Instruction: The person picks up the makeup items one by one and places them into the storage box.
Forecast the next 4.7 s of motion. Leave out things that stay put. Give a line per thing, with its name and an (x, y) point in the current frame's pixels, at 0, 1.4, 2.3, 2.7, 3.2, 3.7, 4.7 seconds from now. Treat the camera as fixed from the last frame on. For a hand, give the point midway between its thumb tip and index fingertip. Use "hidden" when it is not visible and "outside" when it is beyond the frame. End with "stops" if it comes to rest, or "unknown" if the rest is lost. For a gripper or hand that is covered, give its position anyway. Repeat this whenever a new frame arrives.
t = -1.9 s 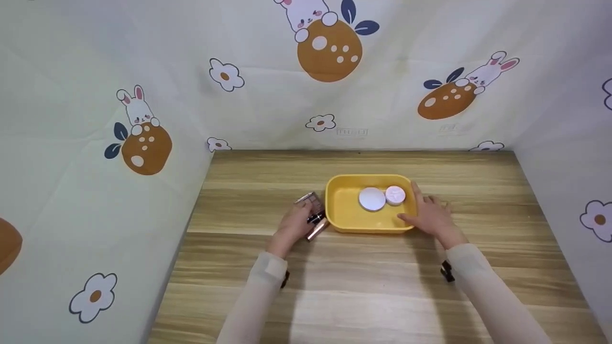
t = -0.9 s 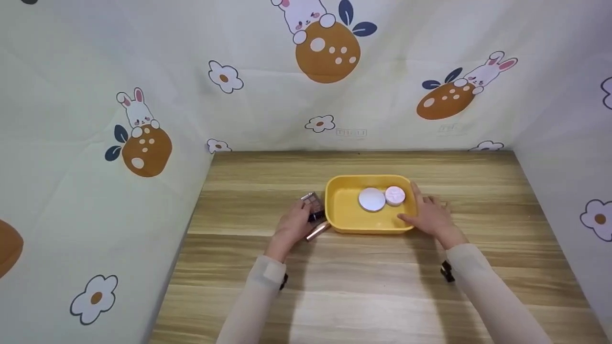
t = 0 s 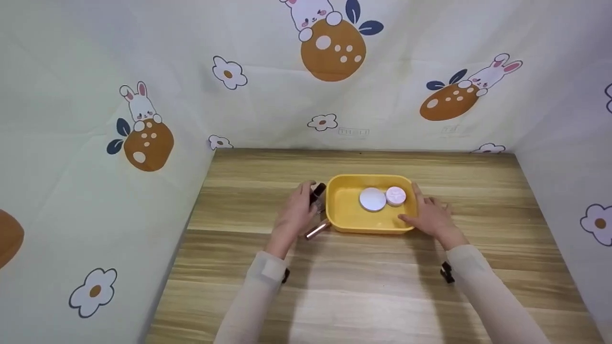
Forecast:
black lipstick tube: (317, 193) (366, 200) (385, 211) (385, 212) (389, 214) (394, 225) (394, 225)
left hand: (312, 197) (364, 203) (381, 216) (382, 218) (384, 217) (383, 221) (386, 222)

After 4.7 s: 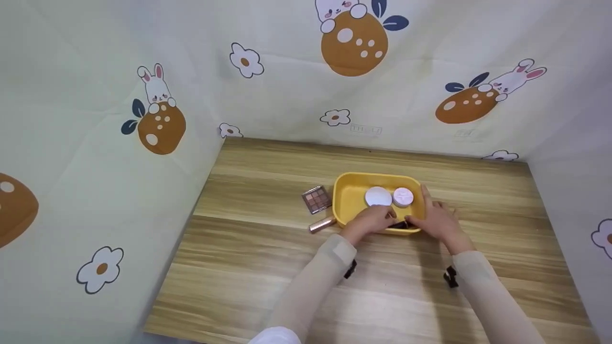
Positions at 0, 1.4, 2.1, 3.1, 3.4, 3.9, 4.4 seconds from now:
square eyeshadow palette: (317, 199) (317, 199) hidden (321, 198) (321, 198) (318, 189) (321, 181)
left hand: (392, 222) (365, 197) (332, 181) (316, 200) (314, 201) (312, 195) (317, 185)

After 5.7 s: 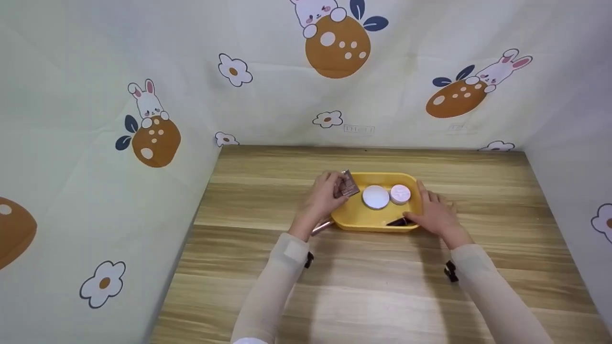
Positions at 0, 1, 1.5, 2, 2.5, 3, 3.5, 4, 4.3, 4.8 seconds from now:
square eyeshadow palette: (346, 185) (363, 197) (362, 204) (357, 207) (356, 205) (356, 202) (358, 200) (352, 200) stops
left hand: (342, 190) (359, 199) (358, 205) (353, 210) (349, 204) (351, 201) (353, 202) (346, 192) (326, 195) (320, 210)

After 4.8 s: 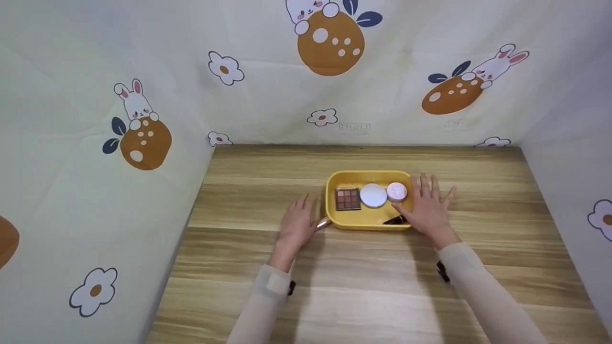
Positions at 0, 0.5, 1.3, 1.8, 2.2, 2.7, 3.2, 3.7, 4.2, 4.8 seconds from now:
rose gold lipstick tube: (321, 224) (321, 224) (322, 224) (322, 224) (322, 225) (321, 226) (317, 222) (311, 213) (314, 203) (325, 193)
left hand: (315, 210) (316, 220) (318, 229) (316, 227) (316, 227) (316, 229) (313, 225) (309, 216) (309, 207) (321, 196)

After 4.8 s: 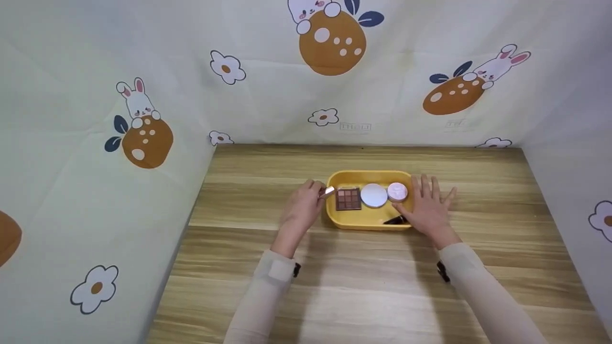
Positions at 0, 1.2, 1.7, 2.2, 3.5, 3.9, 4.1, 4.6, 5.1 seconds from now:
rose gold lipstick tube: (326, 192) (361, 195) (363, 202) (363, 206) (364, 212) (363, 214) stops
left hand: (322, 196) (355, 198) (357, 204) (359, 209) (359, 213) stops

